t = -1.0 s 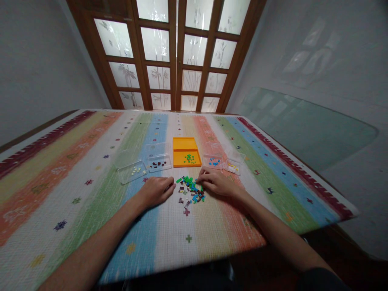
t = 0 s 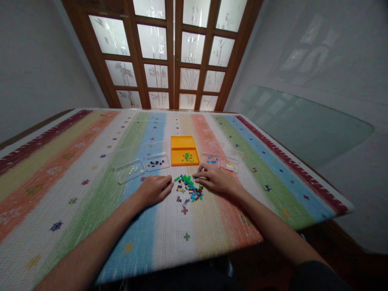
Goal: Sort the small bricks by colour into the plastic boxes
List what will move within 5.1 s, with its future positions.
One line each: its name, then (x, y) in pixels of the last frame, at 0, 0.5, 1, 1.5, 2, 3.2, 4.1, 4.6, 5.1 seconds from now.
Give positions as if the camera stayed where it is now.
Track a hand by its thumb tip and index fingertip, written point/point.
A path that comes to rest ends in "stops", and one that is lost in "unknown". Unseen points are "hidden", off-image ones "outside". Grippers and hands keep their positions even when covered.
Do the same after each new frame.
small blue bricks: (195, 178) (195, 179) (207, 164) (215, 158) (214, 160) (214, 161) (214, 161) (214, 161) hidden
small yellow brick: hidden hidden hidden hidden hidden (180, 187) (231, 161) (230, 161) hidden
right hand: (197, 181)/(192, 179) (197, 179)/(196, 181) (210, 163)/(208, 166) (216, 159)/(212, 158) (217, 161)/(210, 158) (181, 192)/(180, 193) (232, 163)/(230, 161) (233, 163)/(229, 162) (213, 167)/(208, 169)

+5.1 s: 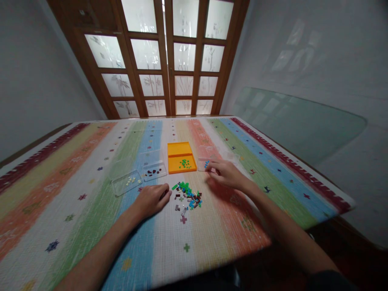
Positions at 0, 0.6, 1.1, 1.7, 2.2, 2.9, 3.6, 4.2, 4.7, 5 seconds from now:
left hand: (170, 192)/(166, 197) (172, 193)/(172, 193) (178, 197)/(182, 196) (175, 191)/(178, 192) (176, 192)/(180, 194) (181, 194)/(182, 196) (181, 195)/(181, 196) (183, 194)/(183, 194) stops
right hand: (210, 172)/(206, 175) (200, 182)/(201, 186) (200, 182)/(200, 187) (200, 183)/(200, 187) (200, 184)/(200, 188) stops

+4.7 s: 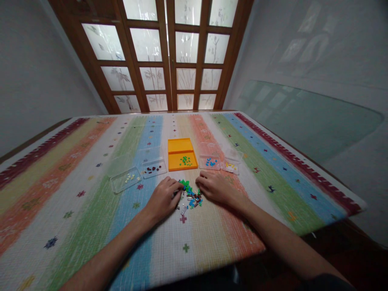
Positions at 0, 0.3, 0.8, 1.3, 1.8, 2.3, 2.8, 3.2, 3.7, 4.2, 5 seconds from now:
small white bricks: hidden hidden (173, 180) (128, 167) (124, 172) (125, 177) (125, 177) (125, 177) (125, 177) (125, 177) hidden
left hand: (181, 191)/(185, 192) (181, 190)/(185, 191) (173, 181)/(175, 179) (129, 168)/(126, 165) (126, 173)/(122, 171) (124, 173)/(121, 169) (172, 193)/(177, 190) (174, 193)/(179, 190) (175, 191)/(179, 194) (174, 192)/(177, 197) (175, 199)/(181, 202)

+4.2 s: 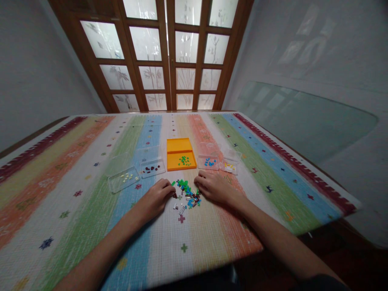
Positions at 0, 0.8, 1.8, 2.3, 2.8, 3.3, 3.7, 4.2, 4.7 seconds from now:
small dark brown bricks: (175, 194) (177, 196) (146, 165) (147, 165) (147, 165) (146, 167) (147, 170) stops
left hand: (173, 192)/(176, 197) (174, 199)/(179, 202) (146, 165)/(147, 166) (147, 166)/(149, 167) (144, 167)/(151, 165) (145, 166)/(150, 164) (143, 163)/(149, 159) (167, 185)/(160, 194) (167, 187)/(160, 195)
right hand: (199, 184)/(198, 188) (199, 184)/(199, 188) (199, 184)/(199, 188) (199, 184)/(198, 188) (199, 184)/(199, 188) (199, 184)/(199, 188) (198, 184)/(198, 188) (195, 181)/(192, 184) (188, 183)/(184, 183)

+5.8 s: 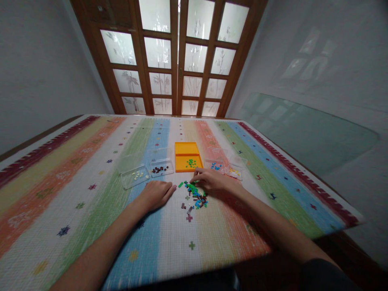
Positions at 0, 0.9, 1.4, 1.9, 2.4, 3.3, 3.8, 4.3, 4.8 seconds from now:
small green bricks: (192, 183) (195, 183) (188, 161) (180, 161) stops
right hand: (196, 185)/(189, 185) (198, 183)/(196, 188) (188, 161)/(185, 163) (181, 162)/(178, 162) (191, 160)/(185, 161) (196, 186)/(193, 187) (196, 188)/(190, 189) (197, 187)/(191, 183) (199, 185)/(194, 188)

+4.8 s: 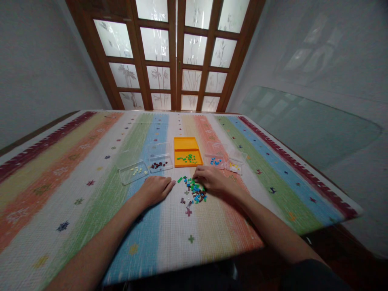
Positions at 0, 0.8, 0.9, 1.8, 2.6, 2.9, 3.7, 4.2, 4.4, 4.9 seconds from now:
small green bricks: (195, 178) (196, 170) (194, 167) (182, 155) stops
right hand: (198, 180)/(194, 183) (198, 175)/(196, 174) (196, 170)/(193, 171) (183, 155)/(181, 156) (194, 179)/(188, 179) (195, 183)/(188, 183) (197, 181)/(191, 183) (197, 181)/(196, 181) stops

